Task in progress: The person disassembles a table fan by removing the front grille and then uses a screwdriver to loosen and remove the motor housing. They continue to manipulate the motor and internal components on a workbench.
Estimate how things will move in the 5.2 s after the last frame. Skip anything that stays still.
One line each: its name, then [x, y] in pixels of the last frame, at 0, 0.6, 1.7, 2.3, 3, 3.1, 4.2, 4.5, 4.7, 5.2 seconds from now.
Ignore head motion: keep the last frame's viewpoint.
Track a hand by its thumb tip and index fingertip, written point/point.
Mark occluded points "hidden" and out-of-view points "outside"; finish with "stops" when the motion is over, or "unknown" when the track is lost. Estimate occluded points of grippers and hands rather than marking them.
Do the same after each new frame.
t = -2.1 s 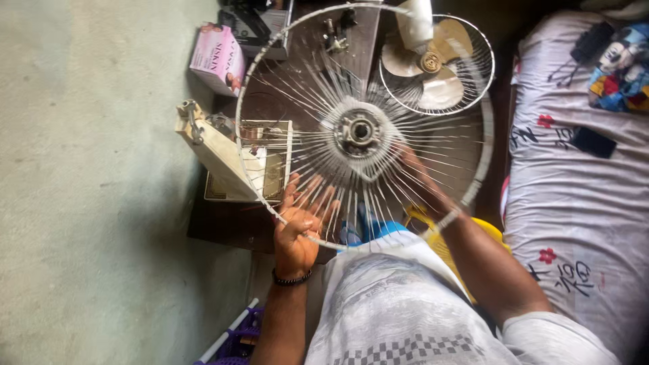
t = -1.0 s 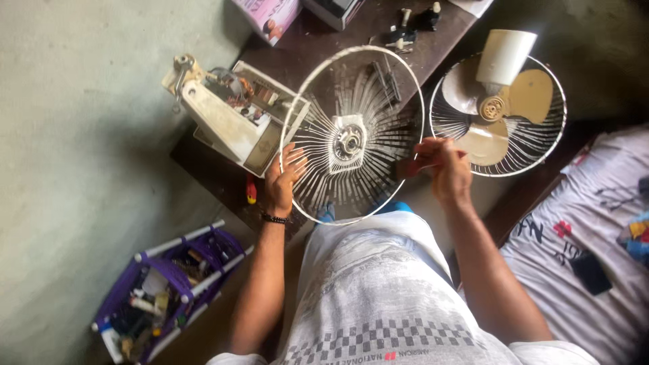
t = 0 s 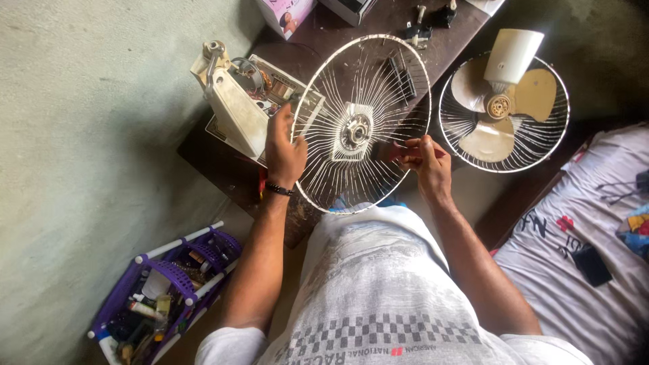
red-handled paintbrush: [406, 152] [407, 145] [387, 134] [388, 130] [391, 143] [387, 147] [373, 162] [393, 142] [379, 151] [381, 135]
left hand: [299, 134]/[286, 104] [311, 96]/[318, 51] [306, 100]/[313, 60] [321, 92]/[317, 61] [313, 90]/[311, 69] [314, 90]/[311, 68] [313, 88]/[307, 67] [312, 92]/[305, 71] [309, 91]/[305, 71] [316, 93]/[307, 74]
right hand: [427, 136]/[408, 142] [404, 147]/[406, 138] [386, 140]/[383, 130] [389, 130]/[388, 125] [389, 140]/[388, 139] [388, 144]/[388, 144] [387, 149]/[384, 151] [404, 133]/[403, 136] [386, 142]/[387, 144] [391, 128]/[390, 128]

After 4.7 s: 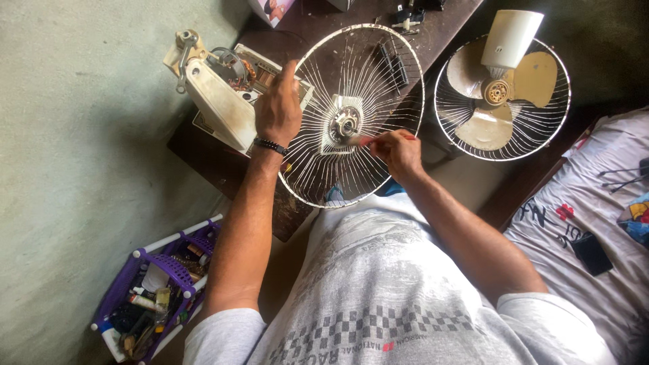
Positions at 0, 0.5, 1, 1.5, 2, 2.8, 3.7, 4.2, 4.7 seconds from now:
red-handled paintbrush: [371, 141] [373, 125] [362, 135] [360, 126] [357, 135] [392, 141] [398, 123] [391, 147] [359, 143]
left hand: [296, 81]/[292, 60] [304, 82]/[293, 63] [305, 82]/[295, 60] [307, 86]/[294, 61] [306, 86]/[293, 60] [303, 88]/[291, 62] [306, 89]/[295, 64] [309, 89]/[292, 62] [303, 95]/[290, 68]
right hand: [379, 132]/[379, 134] [383, 118]/[381, 117] [358, 132]/[365, 135] [355, 126]/[359, 130] [352, 137]/[352, 136] [391, 148]/[388, 142] [402, 116]/[395, 112] [391, 141]/[386, 139] [360, 151]/[357, 142]

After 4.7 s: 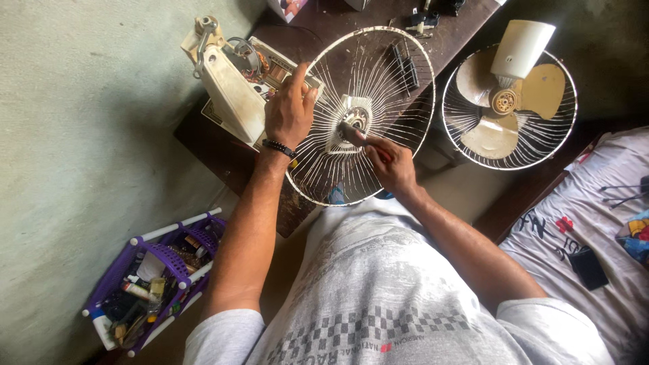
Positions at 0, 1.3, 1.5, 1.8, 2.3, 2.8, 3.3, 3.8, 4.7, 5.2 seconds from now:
red-handled paintbrush: [366, 143] [363, 145] [350, 143] [343, 128] [340, 119] [341, 117] [363, 124] [364, 113] [392, 88] [377, 116]
right hand: [366, 150]/[364, 141] [362, 156]/[354, 145] [353, 152]/[346, 144] [348, 134]/[339, 127] [346, 125]/[334, 113] [349, 131]/[342, 120] [359, 126]/[355, 125] [374, 111]/[366, 122] [395, 105]/[388, 96] [392, 129]/[383, 117]

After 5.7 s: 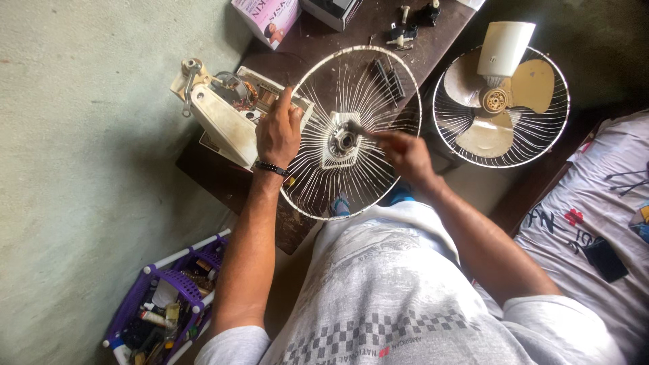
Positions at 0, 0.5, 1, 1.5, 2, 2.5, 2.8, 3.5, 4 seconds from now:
white wire fan grille with square hub plate: [346, 139] [346, 138] [346, 138] [345, 139] [344, 140] [401, 117] [463, 128] [534, 107] [522, 92]
red-handled paintbrush: [372, 136] [382, 134] [379, 144] [392, 158] [411, 158] [517, 183] [515, 200] [538, 189] [530, 168]
left hand: [299, 109]/[288, 88] [297, 107]/[288, 86] [298, 105]/[290, 84] [292, 105]/[288, 85] [289, 106]/[292, 98] [316, 88]/[321, 76] [382, 94]/[389, 85] [496, 82]/[489, 74] [506, 64]/[497, 59]
right hand: [383, 148]/[378, 136] [384, 137]/[380, 133] [380, 144]/[376, 145] [391, 148]/[385, 149] [412, 152]/[407, 148] [526, 183]/[525, 175] [521, 191]/[521, 185] [538, 177]/[536, 171] [528, 159]/[529, 152]

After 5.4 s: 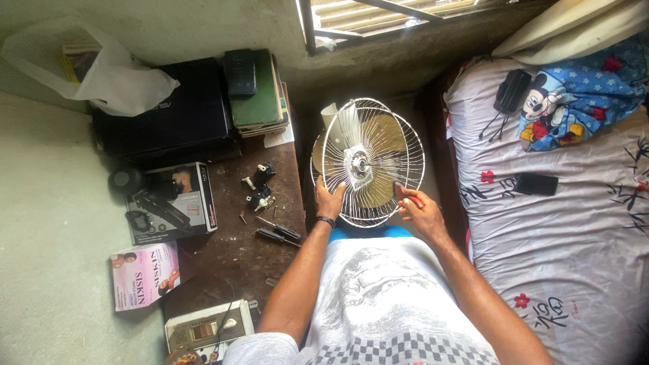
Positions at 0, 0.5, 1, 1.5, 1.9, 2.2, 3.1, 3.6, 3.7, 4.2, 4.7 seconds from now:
red-handled paintbrush: [408, 197] [410, 192] [400, 186] [371, 204] [340, 222] [319, 254] [304, 271] [289, 267] [287, 265] [255, 273] outside
cream fan base with neck and exposed wiring: [208, 340] [208, 340] [208, 340] [208, 340] [208, 340] [208, 340] [226, 340] [246, 344] [245, 345] [244, 345] [242, 351]
left hand: [347, 177]/[318, 166] [334, 181]/[303, 179] [340, 199]/[311, 189] [357, 245]/[347, 239] [324, 284]/[313, 277] outside outside outside outside outside outside
right hand: [402, 196]/[400, 187] [405, 194]/[400, 186] [401, 186]/[391, 180] [375, 204]/[364, 201] [345, 222]/[334, 220] [324, 251]/[314, 248] [309, 267]/[301, 264] [290, 261]/[285, 263] [289, 259]/[283, 261] [254, 266]/[249, 269] outside

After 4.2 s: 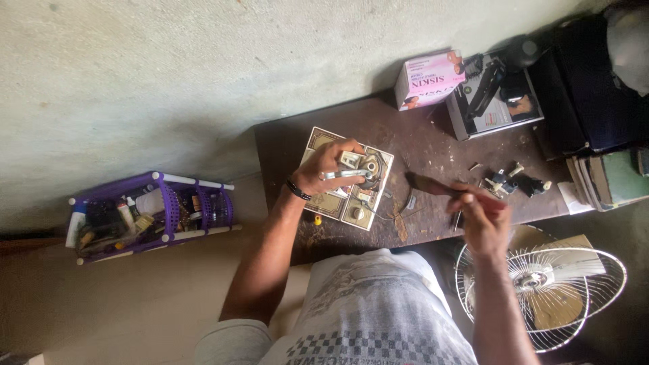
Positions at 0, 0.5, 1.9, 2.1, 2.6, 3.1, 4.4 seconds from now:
red-handled paintbrush: [453, 193] [386, 149] [418, 155] [426, 165] [415, 154] [417, 169] [423, 177]
right hand: [467, 193]/[456, 186] [378, 154]/[373, 145] [435, 151]/[425, 148] [432, 153]/[421, 158] [420, 148]/[416, 156] [418, 155]/[414, 162] [420, 178]/[420, 177]

